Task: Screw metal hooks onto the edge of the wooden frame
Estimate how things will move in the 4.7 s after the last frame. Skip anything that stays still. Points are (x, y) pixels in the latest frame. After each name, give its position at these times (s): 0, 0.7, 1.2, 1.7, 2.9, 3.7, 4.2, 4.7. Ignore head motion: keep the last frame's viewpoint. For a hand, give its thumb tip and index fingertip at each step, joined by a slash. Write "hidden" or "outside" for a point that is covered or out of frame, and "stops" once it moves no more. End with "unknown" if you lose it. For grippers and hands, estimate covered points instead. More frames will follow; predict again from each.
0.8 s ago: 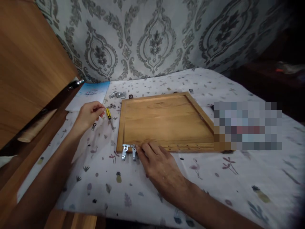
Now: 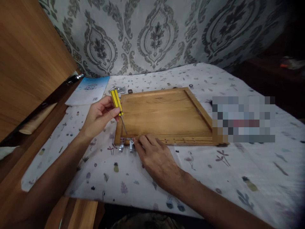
yellow and black screwdriver: (118, 108) (122, 115) (123, 116) (124, 119) (124, 117) (127, 118) (125, 117) (123, 119)
left hand: (122, 109)/(121, 106) (129, 117)/(123, 115) (129, 118)/(124, 115) (132, 125)/(124, 117) (131, 122)/(127, 110) (132, 125)/(128, 119) (133, 127)/(128, 118) (129, 126)/(128, 113)

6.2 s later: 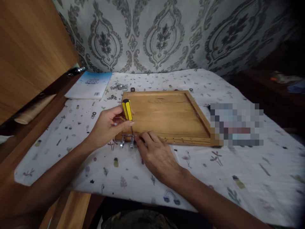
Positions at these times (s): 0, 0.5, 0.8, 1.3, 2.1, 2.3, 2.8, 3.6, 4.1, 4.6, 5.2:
yellow and black screwdriver: (128, 115) (129, 117) (130, 115) (130, 115) (131, 115) (130, 115) (131, 114) (134, 117) (130, 117) (130, 115) (120, 105)
left hand: (136, 124)/(134, 115) (136, 124)/(133, 119) (136, 124)/(135, 114) (136, 125)/(136, 114) (137, 123)/(136, 120) (136, 123)/(136, 118) (137, 123)/(136, 119) (139, 126)/(138, 120) (137, 125)/(136, 121) (135, 123)/(135, 117) (128, 114)/(129, 109)

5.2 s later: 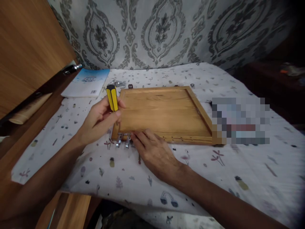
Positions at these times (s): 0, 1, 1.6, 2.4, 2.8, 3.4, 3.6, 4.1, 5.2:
yellow and black screwdriver: (113, 102) (123, 128) (123, 129) (125, 128) (125, 127) (110, 108) (109, 109) (109, 113) (109, 113)
left hand: (122, 112)/(124, 107) (127, 135)/(124, 136) (128, 135)/(123, 137) (129, 135)/(125, 137) (130, 135)/(124, 137) (112, 111)/(110, 115) (112, 110)/(108, 115) (115, 97)/(118, 99) (131, 134)/(131, 137)

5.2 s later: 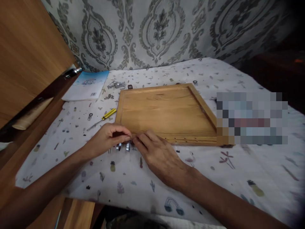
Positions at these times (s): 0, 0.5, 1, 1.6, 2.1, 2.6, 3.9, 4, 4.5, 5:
left hand: (131, 137)/(131, 140) (130, 137)/(130, 140) (128, 136)/(125, 140) (130, 137)/(125, 142) (129, 137)/(124, 143) (130, 137)/(124, 143) (131, 137)/(122, 139) (129, 133)/(123, 138) (101, 124)/(104, 124) (107, 118)/(104, 119)

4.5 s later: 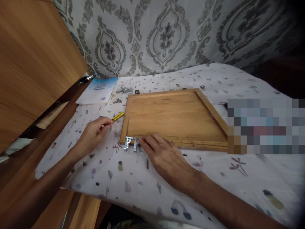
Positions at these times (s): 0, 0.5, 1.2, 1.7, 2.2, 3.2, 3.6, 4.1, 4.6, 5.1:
yellow and black screwdriver: (116, 117) (116, 117) (125, 115) (125, 118) (127, 118) (128, 118) (129, 119) (129, 120) stops
left hand: (111, 125)/(113, 125) (115, 120)/(113, 121) (133, 118)/(129, 115) (135, 121)/(130, 118) (133, 123)/(132, 117) (135, 121)/(130, 115) (136, 121)/(129, 111) (138, 121)/(132, 113) (137, 111)/(135, 102) (136, 95)/(137, 104)

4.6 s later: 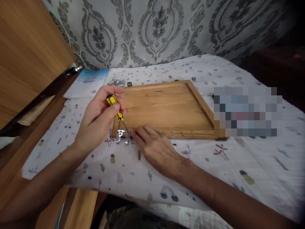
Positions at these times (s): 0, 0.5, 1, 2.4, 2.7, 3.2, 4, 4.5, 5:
yellow and black screwdriver: (117, 111) (116, 113) (125, 126) (117, 114) (117, 113) (117, 115) (118, 112) (120, 113) hidden
left hand: (125, 102)/(123, 93) (124, 84)/(125, 95) (137, 89)/(133, 105) (128, 115)/(119, 110) (126, 118)/(122, 97) (125, 116)/(124, 101) (126, 115)/(121, 105) (126, 115)/(122, 107) unknown

